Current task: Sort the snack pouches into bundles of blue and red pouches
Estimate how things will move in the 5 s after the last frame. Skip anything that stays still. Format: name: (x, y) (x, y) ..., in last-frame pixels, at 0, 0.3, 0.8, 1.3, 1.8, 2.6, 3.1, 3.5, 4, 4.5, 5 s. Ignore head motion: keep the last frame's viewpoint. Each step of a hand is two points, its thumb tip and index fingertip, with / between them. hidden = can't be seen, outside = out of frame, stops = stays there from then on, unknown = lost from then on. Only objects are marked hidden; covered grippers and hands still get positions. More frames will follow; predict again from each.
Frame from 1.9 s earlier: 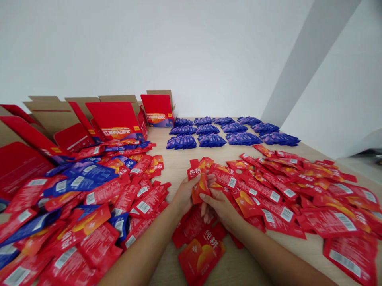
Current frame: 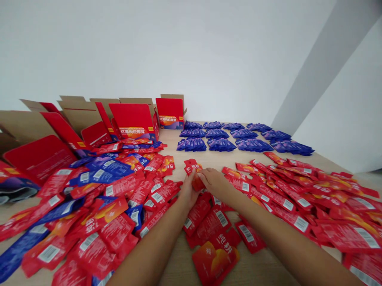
bunch of red snack pouches: (195, 175) (203, 175) (206, 178) (200, 176) (210, 180) (217, 186) (221, 193) (222, 195) (224, 200) (216, 198) (190, 175)
left hand: (197, 171)/(200, 172) (205, 177)/(204, 171) (210, 181)/(207, 174) (205, 184)/(206, 172) (213, 178)/(215, 178) (224, 204)/(226, 192) (226, 213)/(230, 200) (226, 215)/(230, 204) (226, 218)/(233, 207) (219, 200)/(223, 186) (191, 175)/(193, 168)
right hand: (200, 175)/(198, 177) (208, 184)/(212, 170) (217, 193)/(212, 171) (238, 182)/(232, 176) (224, 178)/(223, 182) (213, 187)/(219, 176) (220, 180)/(222, 180) (221, 179)/(222, 182) (228, 174)/(234, 188) unknown

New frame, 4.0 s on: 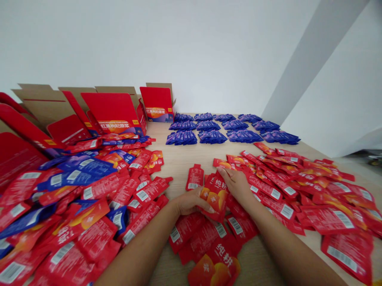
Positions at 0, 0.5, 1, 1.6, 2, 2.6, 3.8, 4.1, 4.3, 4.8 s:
bunch of red snack pouches: (214, 195) (206, 194) (179, 170) (185, 175) (192, 175) (210, 198) (195, 177) (189, 173) (189, 175) (191, 177)
red snack pouch: (195, 177) (195, 177) (196, 177) (212, 167) (195, 177) hidden hidden hidden hidden hidden
left hand: (215, 214)/(222, 202) (209, 196)/(213, 181) (180, 170)/(183, 163) (187, 173)/(190, 167) (193, 173)/(192, 170) (217, 198)/(217, 182) (200, 178)/(198, 172) (191, 173)/(194, 167) (189, 173)/(193, 168) (194, 178)/(198, 171)

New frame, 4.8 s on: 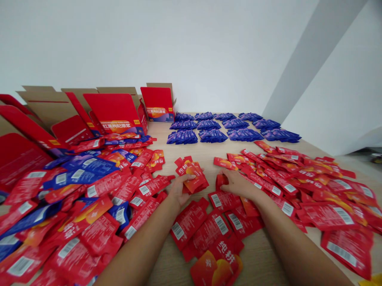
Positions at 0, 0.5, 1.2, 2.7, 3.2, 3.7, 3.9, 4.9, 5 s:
bunch of red snack pouches: (192, 175) (193, 176) (197, 177) (193, 175) (194, 175) (202, 174) (199, 172) (197, 172) (196, 172)
red snack pouch: (221, 181) (231, 163) (203, 170) (195, 175) hidden hidden hidden hidden hidden
left hand: (195, 176)/(199, 169) (194, 176)/(198, 172) (201, 179)/(198, 171) (194, 175)/(198, 172) (194, 174)/(198, 171) (203, 176)/(202, 169) (199, 170)/(201, 167) (195, 172)/(198, 172) (195, 172)/(197, 172)
right hand: (222, 185)/(219, 180) (235, 158)/(237, 148) (215, 171)/(217, 163) (212, 177)/(207, 168) (238, 171)/(236, 172) unknown

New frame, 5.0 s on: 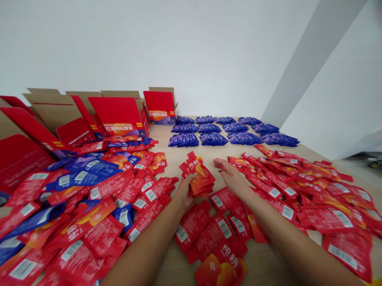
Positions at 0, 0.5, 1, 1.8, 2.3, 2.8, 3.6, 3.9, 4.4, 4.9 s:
red snack pouch: (225, 165) (225, 165) (222, 164) (203, 168) (203, 174) (202, 176) hidden hidden hidden hidden
red snack pouch: hidden (238, 161) (238, 161) (238, 161) (238, 161) (238, 161) (226, 154) (202, 170) (200, 171) (202, 173)
right hand: (219, 173)/(211, 163) (200, 174)/(195, 170) (226, 168)/(222, 164) (210, 175)/(200, 179) (201, 181)/(200, 165) (219, 183)/(204, 166) (223, 158)/(216, 153) (212, 177)/(200, 177) (203, 185)/(198, 178) (203, 178)/(207, 160)

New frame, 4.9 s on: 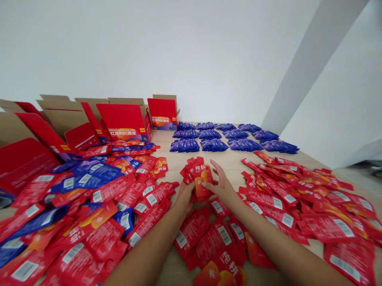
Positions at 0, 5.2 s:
bunch of red snack pouches: (199, 178) (184, 161)
left hand: (201, 179)/(199, 177) (184, 173)/(178, 153)
right hand: (203, 183)/(208, 166) (189, 156)/(188, 159)

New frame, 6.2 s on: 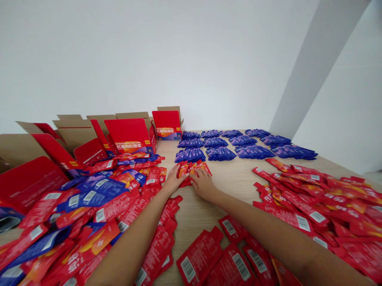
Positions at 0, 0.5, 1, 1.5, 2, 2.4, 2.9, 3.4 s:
left hand: (185, 173)/(180, 165) (182, 173)/(178, 165) (182, 174)/(176, 166) (186, 175)/(182, 165) (194, 180)/(187, 167) (193, 182)/(189, 169) (193, 180)/(188, 167) (191, 177)/(187, 166)
right hand: (192, 181)/(189, 174) (188, 179)/(189, 176) (183, 185)/(183, 175) (191, 183)/(192, 174) (212, 166)/(210, 162) (215, 173)/(212, 171) (208, 170)/(204, 165) (196, 171)/(194, 167)

